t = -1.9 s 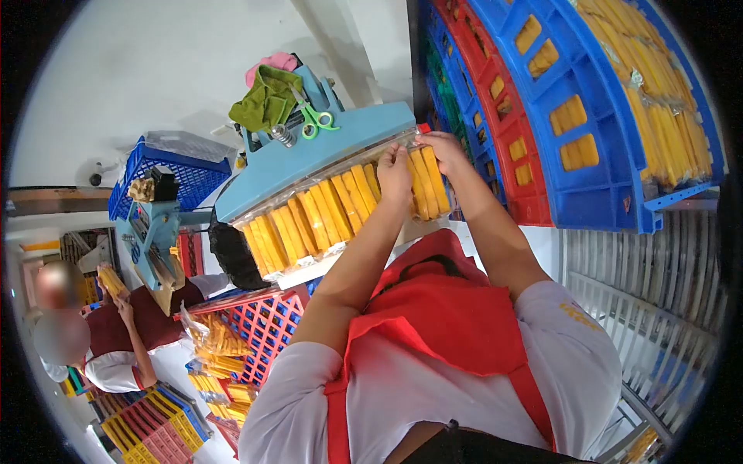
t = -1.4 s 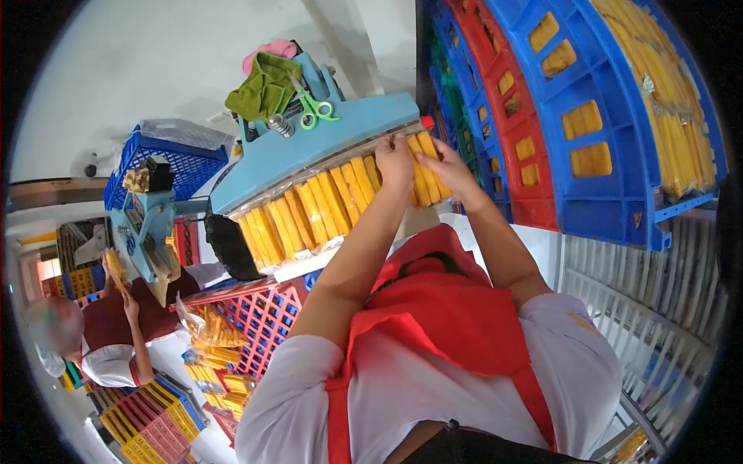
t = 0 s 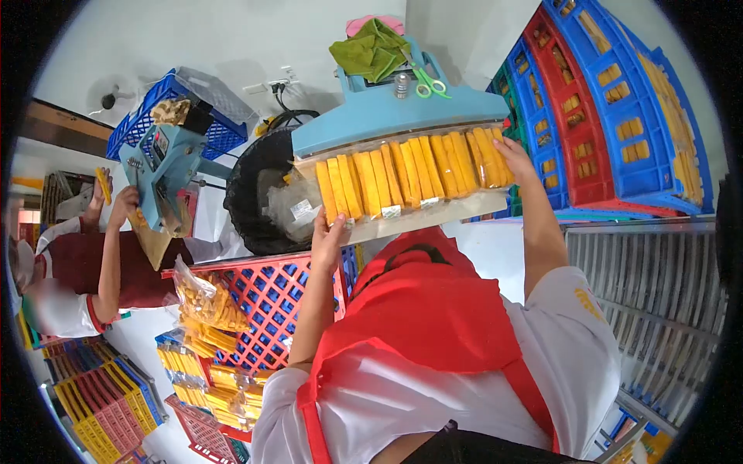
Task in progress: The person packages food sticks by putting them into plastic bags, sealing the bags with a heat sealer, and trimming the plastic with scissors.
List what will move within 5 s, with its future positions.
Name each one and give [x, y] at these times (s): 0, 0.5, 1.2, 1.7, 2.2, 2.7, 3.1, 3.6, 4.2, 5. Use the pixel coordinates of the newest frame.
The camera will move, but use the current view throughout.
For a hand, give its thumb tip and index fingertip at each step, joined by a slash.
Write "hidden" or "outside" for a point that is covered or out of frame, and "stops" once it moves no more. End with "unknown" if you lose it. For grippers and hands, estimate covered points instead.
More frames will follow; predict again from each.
clear bag of yellow food sticks: hidden [262, 398] [262, 398] [262, 398] [250, 409] [238, 356] [211, 305] [220, 332] [230, 302] [234, 326]
left hand: [340, 215]/[333, 203] [315, 221]/[318, 216] [327, 386]/[331, 387] [287, 403]/[292, 393] [232, 421]/[231, 420] [162, 361]/[150, 353] [215, 335]/[185, 329] [205, 369]/[197, 328] [220, 365]/[208, 324] [209, 364]/[207, 337]
right hand: [494, 140]/[488, 138] [508, 95]/[505, 95] [325, 123]/[327, 123] [297, 158]/[299, 157] [239, 258]/[234, 254] [245, 350]/[230, 350] [225, 311]/[203, 299] [219, 311]/[195, 287] [187, 254]/[199, 246] [251, 310]/[237, 311]

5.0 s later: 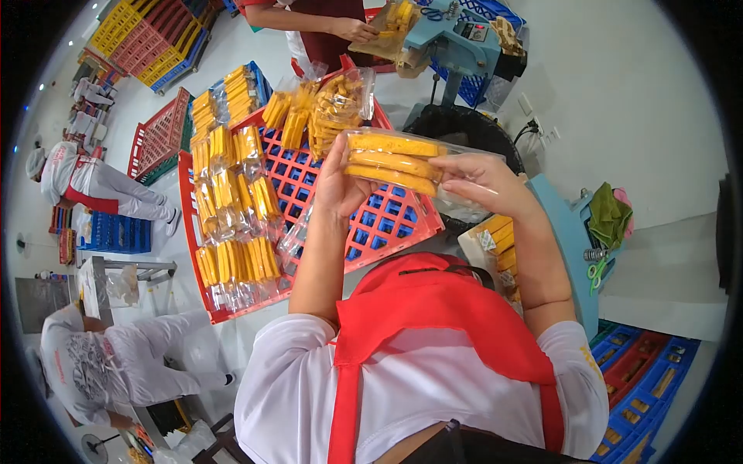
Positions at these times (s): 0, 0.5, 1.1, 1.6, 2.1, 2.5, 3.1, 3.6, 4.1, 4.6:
clear bag of yellow food sticks: [397, 161] [404, 166] [420, 170] [419, 167] [412, 160] [408, 165] [413, 171] [421, 175] [430, 187] [423, 183]
left hand: [337, 136]/[370, 129] [352, 145]/[379, 138] [371, 149]/[394, 142] [374, 157]/[387, 138] [389, 157]/[380, 128] [364, 137]/[380, 121] [373, 129]/[389, 122] [371, 136]/[368, 117] [388, 146]/[397, 140] [388, 150]/[406, 153]
right hand: [452, 187]/[436, 168] [446, 192]/[437, 169] [463, 192]/[455, 170] [474, 202]/[469, 186] [460, 207]/[453, 194] [449, 220]/[444, 193] [454, 222]/[444, 192] [477, 227]/[463, 200] [477, 225]/[467, 198] [464, 224]/[463, 220]

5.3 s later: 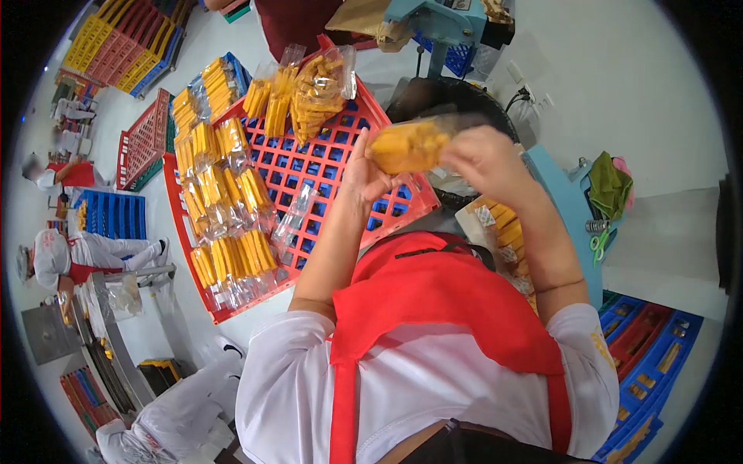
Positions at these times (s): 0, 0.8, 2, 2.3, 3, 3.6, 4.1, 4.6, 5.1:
clear bag of yellow food sticks: [411, 145] [448, 126] [402, 80] [462, 84] [418, 74] [335, 66] [393, 64] [370, 87] [342, 96]
green-handled scissors: [600, 240] [600, 240] [600, 240] [604, 241] [598, 246] [649, 255] [517, 177] [470, 159] [448, 156]
left hand: [366, 131]/[384, 138] [411, 147]/[402, 107] [377, 76]/[399, 60] [447, 71]/[458, 65] [394, 63]/[412, 54] [309, 63]/[328, 47] [374, 52]/[384, 39] [353, 81]/[364, 68] [334, 92]/[342, 80]
right hand: [450, 160]/[453, 151] [537, 175]/[539, 172] [557, 216]/[561, 204] [604, 250]/[613, 246] [598, 242]/[605, 231] [636, 261]/[650, 243] [535, 215]/[530, 167] [490, 189]/[487, 145] [470, 180]/[462, 142]

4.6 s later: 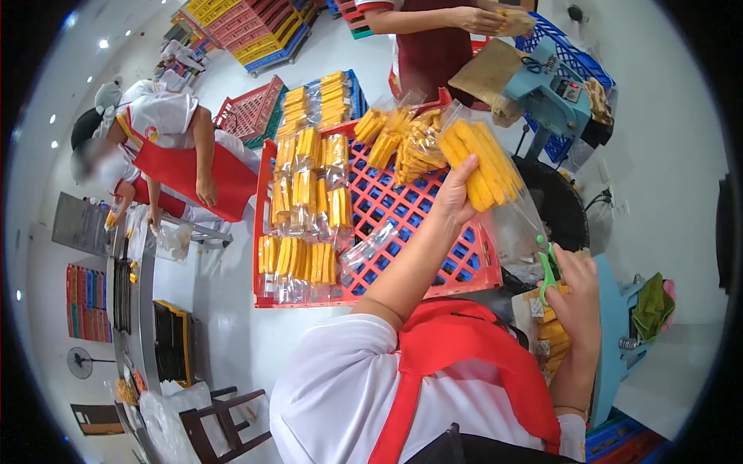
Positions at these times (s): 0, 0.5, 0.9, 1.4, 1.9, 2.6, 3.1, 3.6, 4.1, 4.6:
clear bag of yellow food sticks: [482, 165] [456, 163] [469, 163] [482, 164] [508, 149] [531, 142] [532, 139] [521, 128] [533, 119] [513, 132]
green-handled scissors: [543, 255] [526, 245] [537, 252] [536, 255] [557, 251] [570, 239] [572, 239] [576, 243] [571, 220] [646, 322]
left hand: [471, 156]/[481, 145] [452, 158]/[460, 148] [466, 157]/[471, 146] [480, 160]/[482, 145] [507, 140]/[507, 128] [531, 130]/[532, 122] [534, 132]/[534, 121] [516, 117]/[521, 109] [538, 116]/[528, 96] [510, 119]/[512, 113]
right hand: [550, 286]/[560, 247] [537, 273]/[542, 238] [547, 278]/[549, 241] [543, 282]/[547, 246] [556, 275]/[563, 245] [562, 263]/[579, 233] [566, 263]/[581, 234] [578, 266]/[585, 239] [580, 249]/[582, 233] [628, 334]/[646, 324]

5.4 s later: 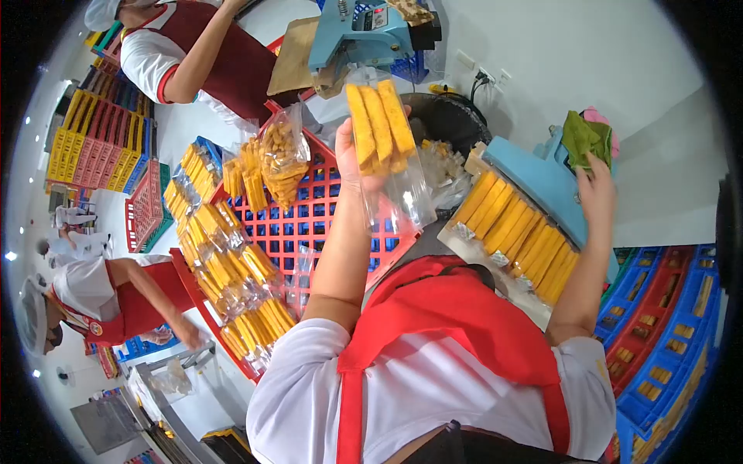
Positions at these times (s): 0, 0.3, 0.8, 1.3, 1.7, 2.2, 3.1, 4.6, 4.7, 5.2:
clear bag of yellow food sticks: [380, 128] [384, 142] [363, 129] [377, 126] [379, 121] [378, 122] [310, 131] [396, 159] [400, 161] [408, 165]
left hand: [348, 117]/[380, 96] [350, 132]/[382, 104] [323, 144]/[352, 97] [374, 118]/[356, 99] [386, 122]/[359, 92] [373, 119]/[350, 96] [296, 140]/[261, 124] [368, 162]/[349, 141] [373, 168]/[359, 146] [394, 181]/[370, 148]
right hand: [580, 171]/[585, 156] [488, 148]/[489, 126] [425, 200]/[405, 169] [439, 183]/[411, 163] [419, 184]/[408, 148] [423, 187]/[410, 163] [417, 189]/[403, 178] [421, 150]/[391, 152] [425, 151]/[393, 155] [435, 153]/[405, 150]

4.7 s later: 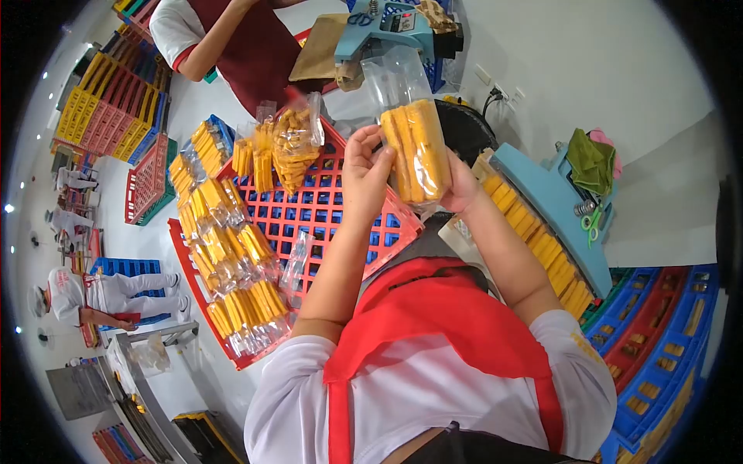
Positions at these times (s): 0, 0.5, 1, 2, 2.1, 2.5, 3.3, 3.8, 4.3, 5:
clear bag of yellow food sticks: [414, 150] [422, 152] [424, 174] [355, 230] [343, 210] [358, 207] [363, 229] [385, 233] stops
clear bag of yellow food sticks: [267, 300] [267, 300] [267, 300] [267, 300] [267, 300] [267, 300] [267, 300] [254, 298] [301, 242] [320, 146]
left hand: [390, 148]/[379, 127] [410, 160]/[391, 128] [399, 151]/[436, 154] [311, 265]/[320, 266] [290, 289]/[294, 290] [284, 327]/[285, 332] [287, 327]/[271, 330] [260, 321]/[260, 321] [227, 267]/[228, 263] [294, 163]/[273, 136]
right hand: [440, 141]/[409, 141] [448, 144]/[421, 139] [434, 135]/[421, 138] [340, 218]/[345, 217] [341, 217]/[345, 214] [378, 215]/[380, 210] [363, 216]/[362, 213] [395, 225]/[391, 217] [322, 195]/[315, 212] [380, 163]/[363, 137]

